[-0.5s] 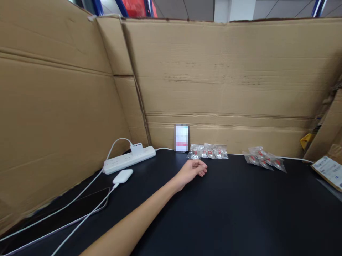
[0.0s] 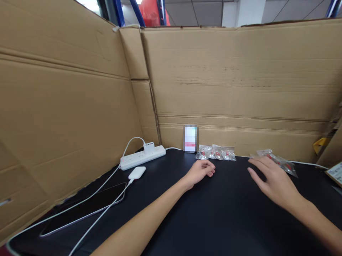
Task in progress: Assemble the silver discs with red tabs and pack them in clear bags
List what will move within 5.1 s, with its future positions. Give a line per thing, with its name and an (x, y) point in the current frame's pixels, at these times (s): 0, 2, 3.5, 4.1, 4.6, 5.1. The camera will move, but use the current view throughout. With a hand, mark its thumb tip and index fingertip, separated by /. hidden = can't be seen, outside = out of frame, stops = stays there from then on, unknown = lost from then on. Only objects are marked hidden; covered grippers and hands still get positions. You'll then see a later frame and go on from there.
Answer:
clear plastic bag: hidden (215, 171) (223, 167) (230, 175) (207, 163) (204, 167)
left hand: (217, 166)/(216, 169) (224, 171)/(222, 171) (224, 170)/(220, 165) (227, 173)/(227, 172) (200, 161)/(202, 155) (231, 182)/(233, 165)
right hand: (253, 178)/(250, 168) (252, 209)/(240, 198) (236, 167)/(233, 166) (229, 174)/(228, 173) (235, 168)/(235, 171) (232, 170)/(232, 174)

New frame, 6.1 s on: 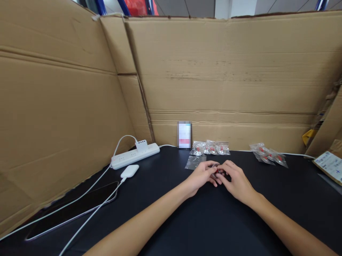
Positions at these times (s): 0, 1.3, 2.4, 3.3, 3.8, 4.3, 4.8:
silver disc: (216, 171) (216, 173) hidden (214, 170) (218, 168) (221, 168) (223, 168)
small red tab: hidden (231, 167) (231, 164) (226, 163) (224, 166) (222, 167) (229, 166)
left hand: (222, 167)/(223, 167) (222, 178)/(222, 167) (230, 197)/(231, 173) (215, 164)/(213, 166) (221, 166)/(217, 165) (224, 168)/(222, 165) (225, 170)/(226, 165)
right hand: (220, 173)/(216, 173) (231, 169)/(230, 172) (234, 160)/(233, 167) (225, 165)/(230, 165) (223, 168)/(222, 166) (226, 167)/(224, 170) (227, 167)/(226, 170)

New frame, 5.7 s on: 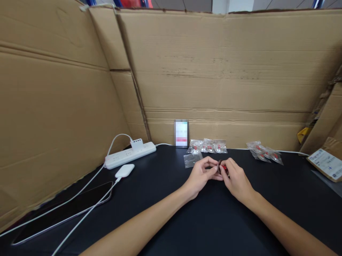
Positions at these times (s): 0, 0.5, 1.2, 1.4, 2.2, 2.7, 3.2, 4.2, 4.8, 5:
silver disc: (219, 167) (216, 169) (220, 165) (218, 167) (208, 169) (209, 169) (212, 168) (217, 166) (220, 167) (219, 165)
silver disc: (225, 172) (225, 172) (225, 172) (225, 172) (225, 172) (225, 172) (219, 182) hidden hidden hidden
small red tab: (224, 167) (221, 166) (215, 164) (218, 168) (233, 163) (224, 165) (217, 172) (223, 166) (226, 168) (226, 168)
left hand: (222, 168)/(219, 166) (219, 166)/(214, 164) (217, 163)/(209, 162) (216, 161)/(213, 164) (209, 167)/(207, 170) (211, 168)/(209, 166) (219, 178)/(220, 176) (221, 167)/(221, 164) (223, 168)/(225, 165) (219, 163)/(223, 164)
right hand: (222, 167)/(220, 170) (219, 172)/(214, 169) (217, 170)/(218, 159) (217, 172)/(217, 160) (233, 164)/(232, 163) (229, 165)/(227, 167) (222, 171)/(219, 173) (222, 167)/(218, 167) (224, 167)/(221, 169) (223, 167)/(218, 168)

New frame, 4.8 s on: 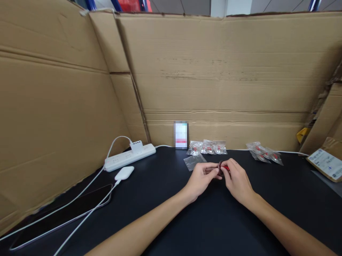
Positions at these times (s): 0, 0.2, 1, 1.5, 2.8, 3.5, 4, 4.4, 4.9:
clear plastic bag: (192, 161) (192, 161) (192, 161) (192, 161) (192, 161) (192, 161) (197, 166) (200, 162) (201, 163)
silver disc: (220, 169) (219, 166) (219, 171) (216, 174) (219, 181) (224, 183) (227, 181) (226, 184) (225, 184)
small red tab: (226, 169) (226, 169) (224, 170) hidden hidden (223, 183) (227, 182) (226, 184) (224, 184)
left hand: (223, 169)/(225, 166) (219, 164)/(222, 166) (218, 170)/(217, 169) (215, 174)/(214, 173) (221, 180)/(219, 180) (223, 175)/(222, 179) (197, 153)/(198, 155) (197, 161)/(191, 158) (198, 166)/(194, 163)
right hand: (224, 168)/(221, 170) (223, 168)/(217, 169) (221, 171)/(217, 171) (215, 175)/(216, 175) (218, 180)/(220, 176) (228, 180)/(229, 180) (228, 181)/(229, 176) (226, 184)/(227, 181) (225, 182)/(226, 182)

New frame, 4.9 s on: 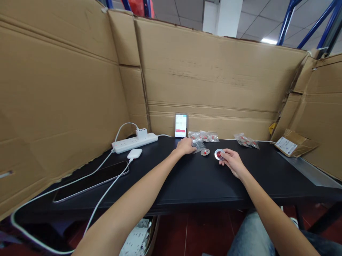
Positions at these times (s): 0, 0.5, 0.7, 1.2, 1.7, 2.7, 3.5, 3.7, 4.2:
clear plastic bag: (198, 146) (198, 146) (199, 146) (201, 145) (202, 146) (217, 151) (216, 149) (204, 139) hidden
silver disc: (219, 154) (218, 155) (218, 154) (218, 155) (219, 155) (223, 152) (229, 151) (229, 151) (225, 153)
small red tab: (219, 154) (218, 155) (218, 155) (219, 155) (219, 156) (223, 152) (229, 152) (229, 152) hidden
left hand: (196, 149)/(192, 147) (195, 145)/(193, 145) (195, 144)/(194, 144) (197, 145)/(196, 143) (198, 147)/(196, 146) (219, 151)/(219, 150) (215, 147)/(215, 146) (200, 139)/(201, 135) (202, 145)/(203, 140)
right hand: (220, 152)/(220, 154) (218, 153)/(219, 155) (218, 153)/(219, 155) (218, 153)/(219, 155) (219, 154)/(220, 155) (224, 152)/(223, 152) (228, 150)/(229, 150) (228, 150)/(229, 151) (225, 153)/(225, 153)

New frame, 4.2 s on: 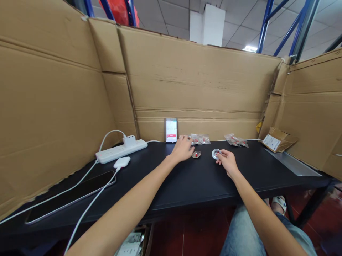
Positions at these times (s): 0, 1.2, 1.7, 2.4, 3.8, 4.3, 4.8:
silver disc: (216, 154) (212, 164) (218, 160) (215, 159) (213, 156) stops
silver disc: (196, 154) (204, 155) (212, 157) hidden hidden hidden hidden
left hand: (193, 148)/(193, 143) (206, 152)/(204, 153) (213, 154)/(215, 158) (216, 157)/(217, 158) (214, 152)/(213, 151) stops
right hand: (216, 153)/(215, 154) (212, 160)/(213, 154) (219, 155)/(220, 150) (216, 153)/(216, 153) (214, 153)/(214, 155) (216, 154)/(216, 154) (218, 156)/(220, 158)

